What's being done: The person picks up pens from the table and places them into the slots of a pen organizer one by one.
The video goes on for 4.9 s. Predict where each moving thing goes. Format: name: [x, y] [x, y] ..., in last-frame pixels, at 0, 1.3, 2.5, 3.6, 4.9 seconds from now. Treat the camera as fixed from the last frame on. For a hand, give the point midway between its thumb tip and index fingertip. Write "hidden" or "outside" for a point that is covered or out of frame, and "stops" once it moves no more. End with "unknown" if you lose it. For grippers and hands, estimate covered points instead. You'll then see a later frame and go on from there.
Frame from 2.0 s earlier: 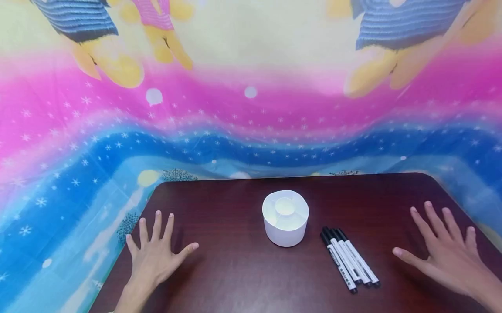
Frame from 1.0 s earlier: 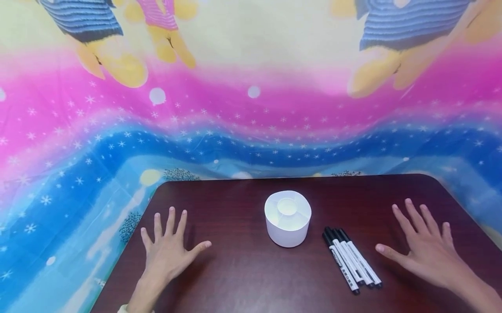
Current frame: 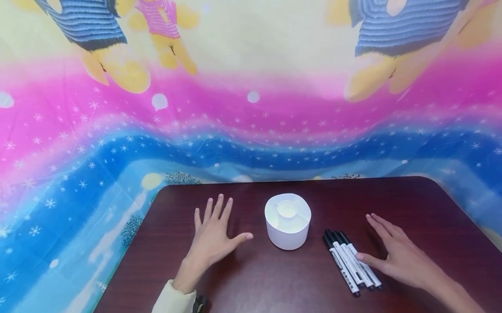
white marker with black cap: [362, 261] [362, 261] [363, 262] [361, 248] [331, 199]
left hand: [243, 216] [276, 215] [278, 215] stops
right hand: [365, 236] [358, 245] [354, 250] [358, 237] [337, 194]

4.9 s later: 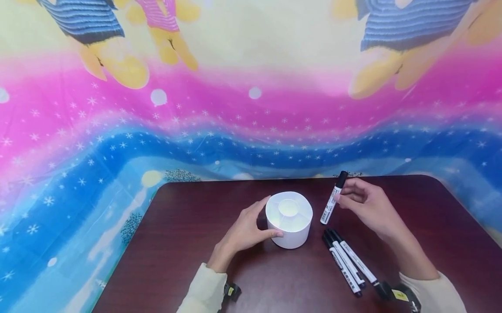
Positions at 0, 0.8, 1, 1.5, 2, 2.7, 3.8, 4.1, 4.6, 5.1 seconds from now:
white marker with black cap: [333, 198] [324, 191] [321, 194] [316, 197] [314, 199] [312, 200] [273, 197] stops
right hand: [340, 193] [329, 190] [327, 192] [321, 197] [318, 198] [314, 201] [333, 197] [342, 202] [351, 216] [355, 233]

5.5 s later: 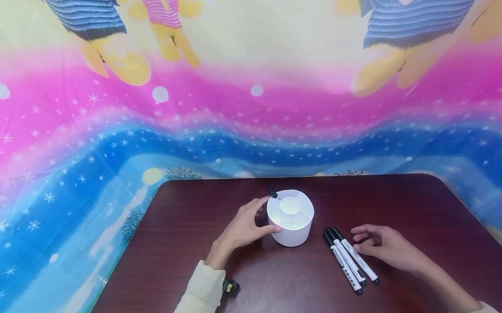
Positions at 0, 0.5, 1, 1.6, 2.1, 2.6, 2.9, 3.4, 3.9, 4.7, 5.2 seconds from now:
white marker with black cap: [356, 256] [356, 256] [357, 255] [347, 219] [337, 194] [328, 187] [325, 189] [319, 193] [315, 196] [311, 203] [306, 201]
right hand: [356, 241] [352, 246] [353, 245] [348, 214] [342, 191] [334, 187] [332, 188] [325, 193] [319, 197] [317, 199] [321, 195]

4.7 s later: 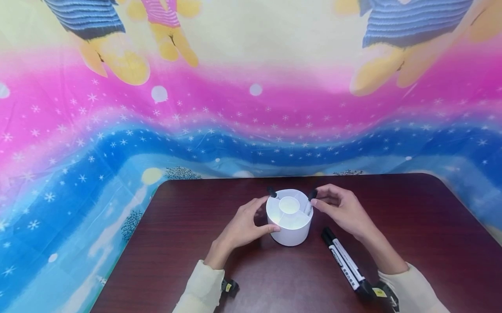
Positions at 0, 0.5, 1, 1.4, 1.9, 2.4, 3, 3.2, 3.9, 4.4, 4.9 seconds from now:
white marker with black cap: [273, 194] [273, 194] [272, 197] [270, 206] [274, 217] [278, 220] stops
white marker with black cap: [310, 203] [306, 201] [298, 194] [287, 189] [276, 191] [272, 194] stops
white marker with black cap: [345, 256] [345, 256] [345, 256] [345, 256] [345, 256] [345, 256] [345, 256] [345, 256] [345, 255] [348, 251] [347, 231]
right hand: [316, 199] [320, 195] [324, 193] [328, 191] [329, 193] [341, 212] [343, 233] [343, 239] [343, 248] [346, 245] [346, 223]

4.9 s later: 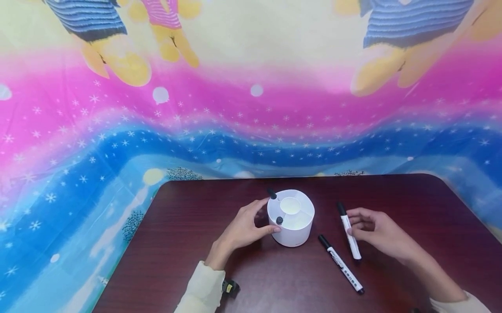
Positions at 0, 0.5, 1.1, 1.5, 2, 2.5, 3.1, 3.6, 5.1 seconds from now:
white marker with black cap: [349, 231] [342, 212] [333, 192] [329, 186] [322, 191] [318, 194] [316, 199] [315, 199] [297, 192]
right hand: [348, 224] [344, 208] [338, 193] [334, 188] [327, 192] [322, 195] [319, 200] [318, 201] [324, 194]

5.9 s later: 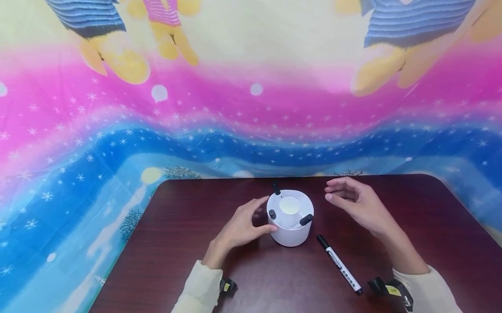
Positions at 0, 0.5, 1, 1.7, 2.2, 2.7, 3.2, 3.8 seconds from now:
white marker with black cap: [340, 263] [340, 263] [340, 263] [340, 263] [339, 264] [341, 260] [344, 238] [335, 214]
right hand: [329, 192] [333, 210] [336, 230] [338, 248] [335, 257] [339, 254] [343, 234] [337, 209]

